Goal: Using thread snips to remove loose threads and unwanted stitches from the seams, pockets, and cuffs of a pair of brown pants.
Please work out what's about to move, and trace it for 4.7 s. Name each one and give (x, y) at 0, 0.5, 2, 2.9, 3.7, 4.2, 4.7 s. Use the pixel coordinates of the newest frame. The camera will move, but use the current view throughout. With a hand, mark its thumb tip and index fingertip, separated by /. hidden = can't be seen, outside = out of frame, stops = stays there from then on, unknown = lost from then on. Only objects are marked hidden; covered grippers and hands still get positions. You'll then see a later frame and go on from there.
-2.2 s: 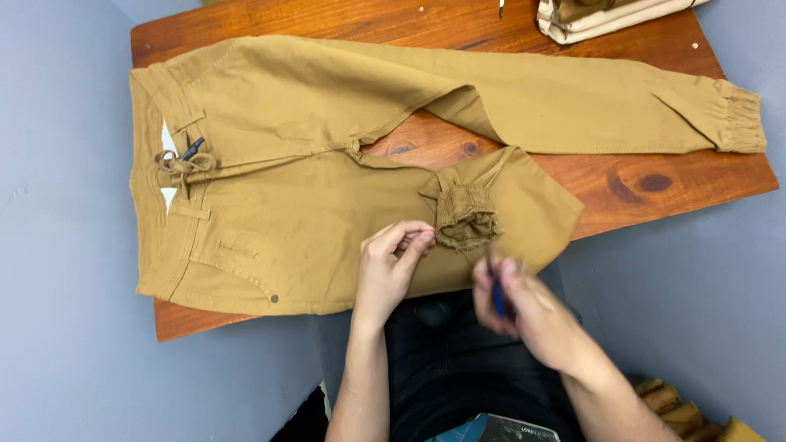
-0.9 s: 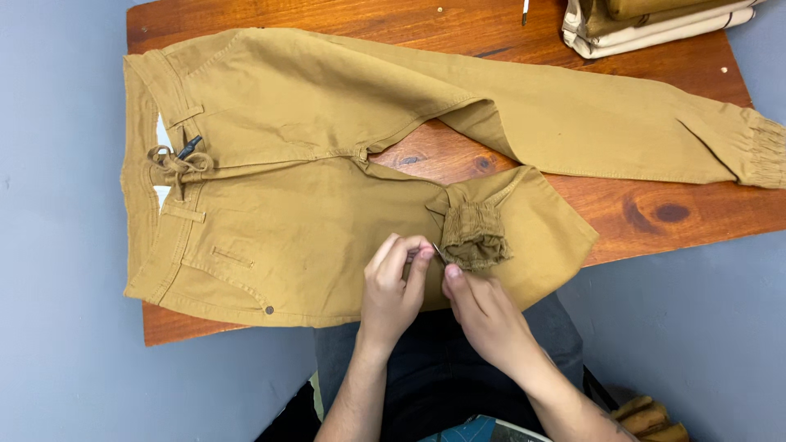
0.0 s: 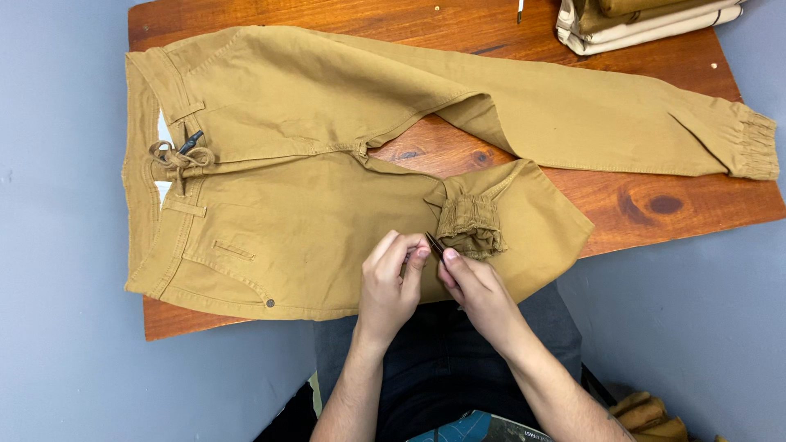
blue-handled thread snips: (441, 253) (446, 255) (528, 275) (494, 229) (489, 214) (487, 226) (537, 259)
left hand: (426, 244)/(428, 252) (425, 241)/(428, 248) (291, 346)/(287, 364) (456, 241)/(449, 237) (467, 235)/(445, 221) (439, 239)/(432, 252) (325, 326)/(341, 339)
right hand: (447, 249)/(448, 289) (452, 245)/(447, 285) (547, 262)/(513, 304) (466, 228)/(464, 227) (459, 212)/(451, 223) (463, 217)/(448, 230) (507, 276)/(520, 262)

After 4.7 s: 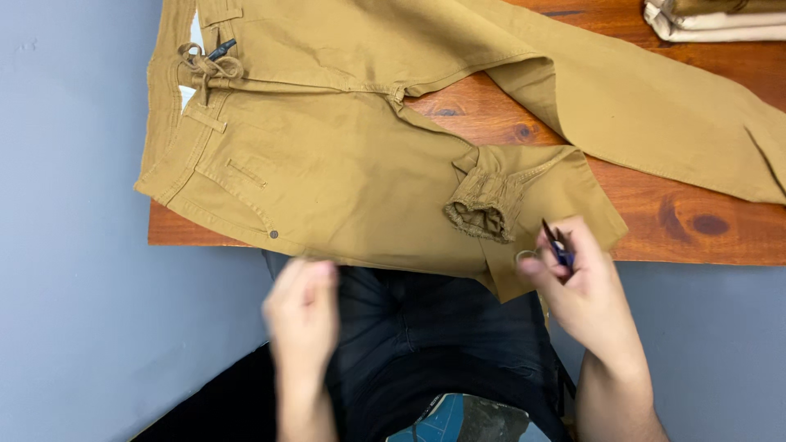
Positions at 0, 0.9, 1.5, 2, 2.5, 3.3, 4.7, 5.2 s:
blue-handled thread snips: (559, 248) (510, 193) (513, 183) (522, 179) (559, 226) (489, 233) (480, 223) (481, 221)
left hand: (323, 267)/(337, 284) (459, 221)/(457, 235) (472, 217)/(459, 228) (458, 205)/(448, 185) (463, 209)/(466, 208) (473, 222)/(474, 218) stops
right hand: (522, 259)/(540, 247) (475, 173)/(484, 175) (481, 158)/(489, 165) (490, 153)/(496, 163) (588, 241)/(540, 242) (503, 234)/(482, 268) (489, 228)/(477, 241) (490, 224)/(484, 252)

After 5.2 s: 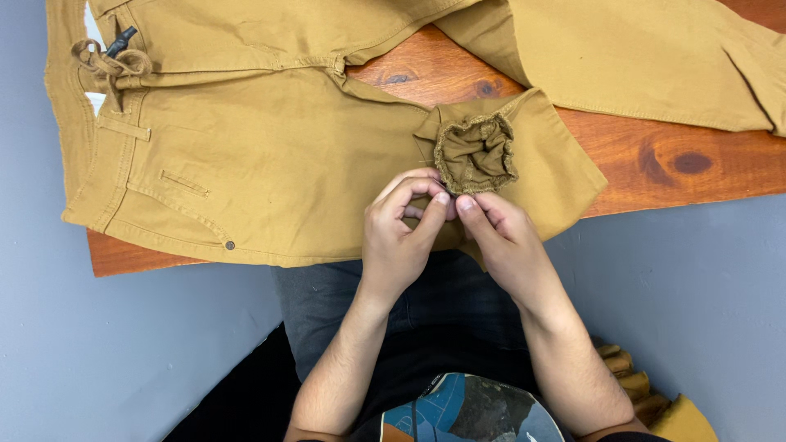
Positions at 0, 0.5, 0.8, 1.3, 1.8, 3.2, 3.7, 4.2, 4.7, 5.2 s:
blue-handled thread snips: (452, 195) (450, 195) (450, 194) (449, 195) (507, 224) (444, 212) (433, 200) stops
left hand: (442, 194)/(442, 198) (437, 190)/(436, 196) (440, 193)/(438, 197) (441, 196)/(442, 200) (278, 292)/(303, 315) (426, 196)/(427, 194) (421, 202)/(425, 204) (414, 199)/(417, 206) (410, 197)/(416, 207) (405, 203)/(410, 218)
right hand: (462, 197)/(461, 228) (457, 196)/(450, 225) (456, 190)/(457, 228) (457, 196)/(461, 229) (523, 218)/(492, 241) (461, 211)/(443, 250) (443, 202)/(438, 236) stops

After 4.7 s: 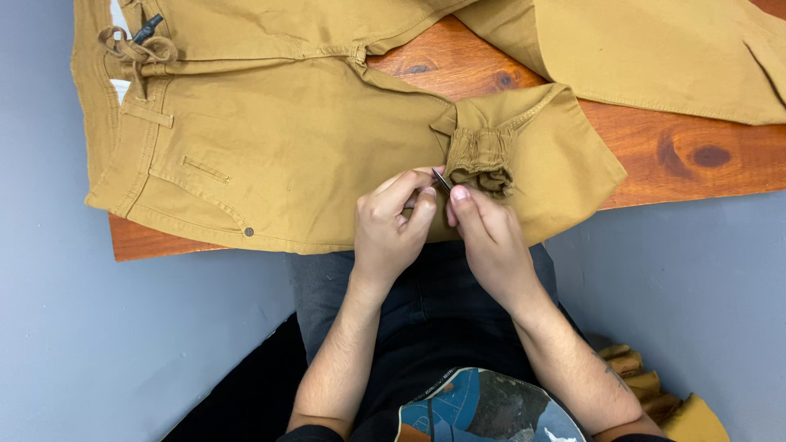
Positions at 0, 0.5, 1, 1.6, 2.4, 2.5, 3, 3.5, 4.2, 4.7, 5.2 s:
brown jogger pants: (357, 56) (359, 55) (366, 57) (364, 58) (362, 53) (362, 53) (361, 56) (365, 59) (367, 56) (372, 54) (374, 51)
blue-handled thread snips: (447, 187) (449, 186) (518, 240) (539, 173) (528, 177) (533, 174) (597, 133) (586, 117) (619, 145) (583, 179) (542, 173)
left hand: (429, 184)/(435, 193) (424, 189)/(429, 204) (243, 350)/(245, 312) (478, 178)/(442, 123) (427, 164)/(388, 126) (449, 150)/(423, 112) (462, 153)/(472, 121) (447, 190)/(479, 150) (453, 184)/(494, 184) (425, 175)/(460, 166) (512, 218)/(494, 160)
right hand: (459, 186)/(450, 226) (462, 186)/(451, 228) (540, 233)/(511, 266) (502, 167)/(511, 179) (487, 172)/(485, 184) (494, 168)/(497, 169) (541, 137)/(537, 147) (545, 119)/(547, 148) (595, 142)/(562, 187) (554, 198)/(528, 207) (493, 172)/(496, 178)

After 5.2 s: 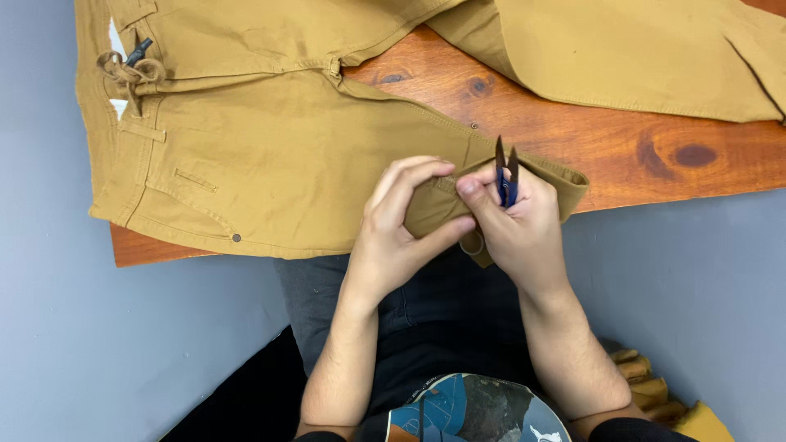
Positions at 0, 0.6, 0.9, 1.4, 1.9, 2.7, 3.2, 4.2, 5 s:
blue-handled thread snips: (507, 179) (538, 202) (491, 213) (518, 218) (515, 202) (486, 196) (512, 196) (425, 221) (428, 212)
left hand: (475, 224)/(453, 168) (439, 194)/(446, 172) (385, 148)/(412, 164) (383, 167)/(408, 178) (457, 202)/(450, 172) (456, 182)/(450, 140) (471, 158)/(460, 122) (370, 183)/(367, 188) (369, 198)/(367, 201)
right hand: (459, 179)/(464, 185) (509, 197)/(498, 199) (445, 233)/(480, 236) (464, 230)/(501, 245) (466, 192)/(472, 195) (496, 202)/(490, 230) (531, 194)/(506, 230) (446, 220)/(428, 256) (443, 212)/(426, 246)

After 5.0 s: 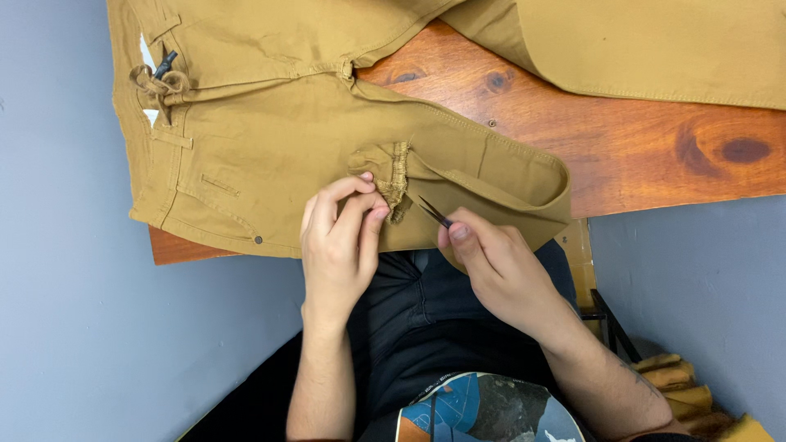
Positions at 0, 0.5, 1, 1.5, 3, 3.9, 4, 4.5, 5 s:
brown jogger pants: (346, 71) (347, 72) (344, 72) (347, 75) (352, 87) (357, 79) (356, 78) (343, 88) (337, 80)
blue-handled thread snips: (442, 220) (423, 228) (463, 206) (496, 205) (648, 262) (688, 244) (699, 264) (495, 209) (483, 209)
left hand: (382, 205)/(381, 208) (379, 214)/(383, 217) (414, 204)/(370, 162) (404, 193)/(367, 134) (531, 227)/(562, 192) (573, 237)/(541, 230) (545, 217)/(532, 225) (452, 199)/(448, 179) (407, 191)/(403, 195)
right hand: (457, 220)/(440, 253) (437, 210)/(436, 264) (456, 217)/(463, 205) (449, 225)/(475, 217) (604, 260)/(608, 192) (588, 247)/(638, 175) (599, 243)/(636, 199) (456, 192)/(450, 187) (434, 203)/(433, 187)

